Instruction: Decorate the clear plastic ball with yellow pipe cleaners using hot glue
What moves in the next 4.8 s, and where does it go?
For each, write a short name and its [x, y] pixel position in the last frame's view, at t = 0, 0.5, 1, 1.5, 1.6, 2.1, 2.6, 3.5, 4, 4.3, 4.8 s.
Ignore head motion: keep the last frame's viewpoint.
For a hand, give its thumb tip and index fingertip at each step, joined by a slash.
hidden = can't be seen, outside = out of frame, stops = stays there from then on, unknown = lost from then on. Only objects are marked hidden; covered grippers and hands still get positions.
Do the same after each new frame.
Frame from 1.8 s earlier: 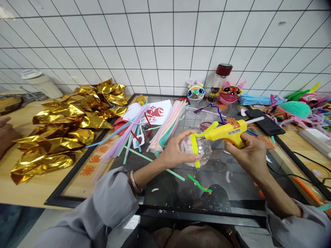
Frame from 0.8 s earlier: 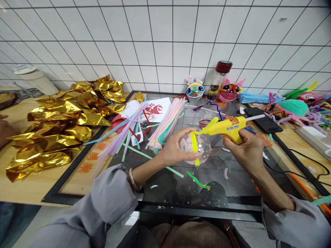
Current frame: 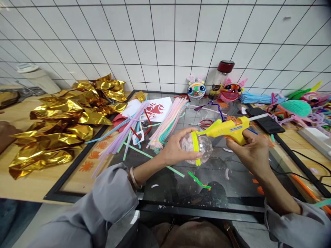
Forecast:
yellow hot glue gun: [232, 128] [233, 129] [231, 131] [233, 129] [234, 128] [233, 128] [233, 128] [228, 129] [226, 131] [232, 128] [226, 136]
left hand: [202, 157]/[197, 131] [201, 156]/[197, 131] [200, 153]/[196, 130] [201, 156]/[197, 131] [201, 157]/[197, 131] [202, 159]/[199, 132] [203, 159]/[199, 132] [200, 152]/[195, 130] [199, 153]/[195, 130] [198, 149]/[193, 129] [198, 149]/[192, 128]
right hand: [228, 139]/[234, 144] [228, 140]/[238, 146] [227, 142]/[236, 147] [229, 140]/[242, 148] [229, 139]/[244, 148] [228, 138]/[244, 147] [229, 139]/[243, 146] [223, 140]/[233, 146] [222, 142]/[229, 145] [226, 137]/[236, 140] [226, 138]/[237, 140]

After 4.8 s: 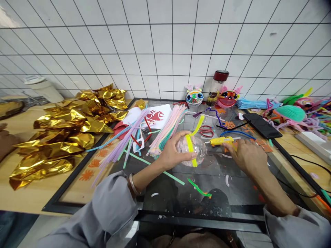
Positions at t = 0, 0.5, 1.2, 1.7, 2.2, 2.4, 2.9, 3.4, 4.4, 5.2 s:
yellow pipe cleaner: [189, 141] [194, 140] [194, 143] [193, 144] [194, 145] [193, 145] [193, 145] [193, 146] [193, 146] [192, 148]
left hand: [197, 155]/[191, 135] [198, 160]/[194, 136] [198, 160]/[193, 136] [199, 161]/[194, 137] [199, 161]/[194, 137] [199, 161]/[194, 136] [199, 161]/[194, 137] [199, 161]/[194, 138] [199, 162]/[195, 139] [197, 158]/[193, 140]
right hand: [225, 143]/[236, 145] [204, 143]/[199, 135] [208, 151]/[199, 149] [207, 153]/[201, 153] [207, 153]/[200, 154] [207, 153]/[201, 155] [206, 154]/[199, 155] [207, 155]/[199, 155] [206, 157]/[199, 158] [204, 159]/[196, 160]

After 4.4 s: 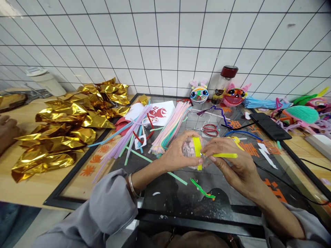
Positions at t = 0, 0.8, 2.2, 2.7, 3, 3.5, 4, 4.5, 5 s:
clear plastic ball: [196, 152] [194, 150] [195, 150] [197, 152] [198, 153] [198, 156] stops
yellow pipe cleaner: [198, 146] [197, 148] [197, 149] [198, 151] [199, 153] [201, 151] [202, 154] stops
left hand: [203, 163]/[200, 138] [202, 158]/[197, 140] [202, 159]/[198, 144] [201, 181]/[199, 143] [202, 173]/[201, 144] [203, 178]/[202, 139] [203, 177]/[206, 144] [202, 176]/[204, 144] [201, 176]/[206, 147]

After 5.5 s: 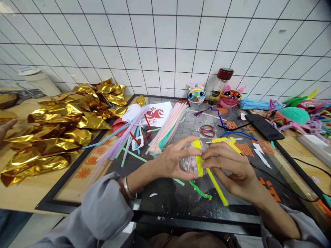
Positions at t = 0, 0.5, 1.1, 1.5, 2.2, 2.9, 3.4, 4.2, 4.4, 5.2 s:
clear plastic ball: [194, 158] [202, 164] [202, 165] [205, 168] [205, 163] [186, 140] [185, 140] [186, 142] [184, 143] [186, 145]
yellow pipe cleaner: [200, 161] [206, 165] [208, 163] [210, 171] [201, 170] [184, 134] [183, 134] [184, 136] [182, 138] [184, 142]
left hand: [197, 178]/[204, 155] [196, 179]/[207, 174] [199, 183]/[207, 185] [201, 185]/[208, 189] [202, 189]/[204, 162] [175, 128]/[186, 130] [174, 129]/[188, 132] [177, 131]/[184, 130] [179, 132]/[184, 129] [184, 137]/[183, 128]
right hand: [211, 168]/[203, 171] [215, 150]/[214, 149] [207, 171]/[207, 137] [209, 162]/[203, 140] [224, 139]/[201, 143] [209, 148]/[202, 142] [207, 160]/[197, 149] [202, 161]/[203, 163] [203, 160]/[201, 164] [204, 152]/[202, 157]

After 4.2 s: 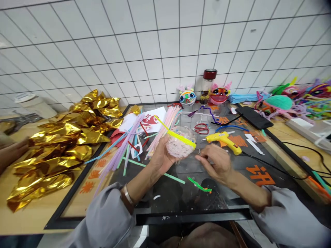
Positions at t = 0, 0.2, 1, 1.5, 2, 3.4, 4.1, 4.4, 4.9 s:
clear plastic ball: [180, 143] [178, 143] [180, 145] [187, 150] [194, 143] [196, 146] [200, 151] [198, 152] [193, 150]
yellow pipe cleaner: [178, 137] [176, 139] [177, 142] [184, 148] [190, 142] [195, 145] [201, 151] [199, 151] [193, 144]
left hand: [171, 134]/[178, 131] [172, 134]/[177, 130] [176, 138]/[176, 130] [187, 156]/[176, 137] [193, 147]/[180, 131] [199, 156]/[187, 134] [204, 162]/[197, 139] [202, 163]/[197, 139] [196, 159]/[191, 137]
right hand: [197, 157]/[198, 160] [197, 156]/[196, 160] [198, 149]/[198, 154] [208, 145]/[205, 150] [218, 138]/[215, 143] unknown

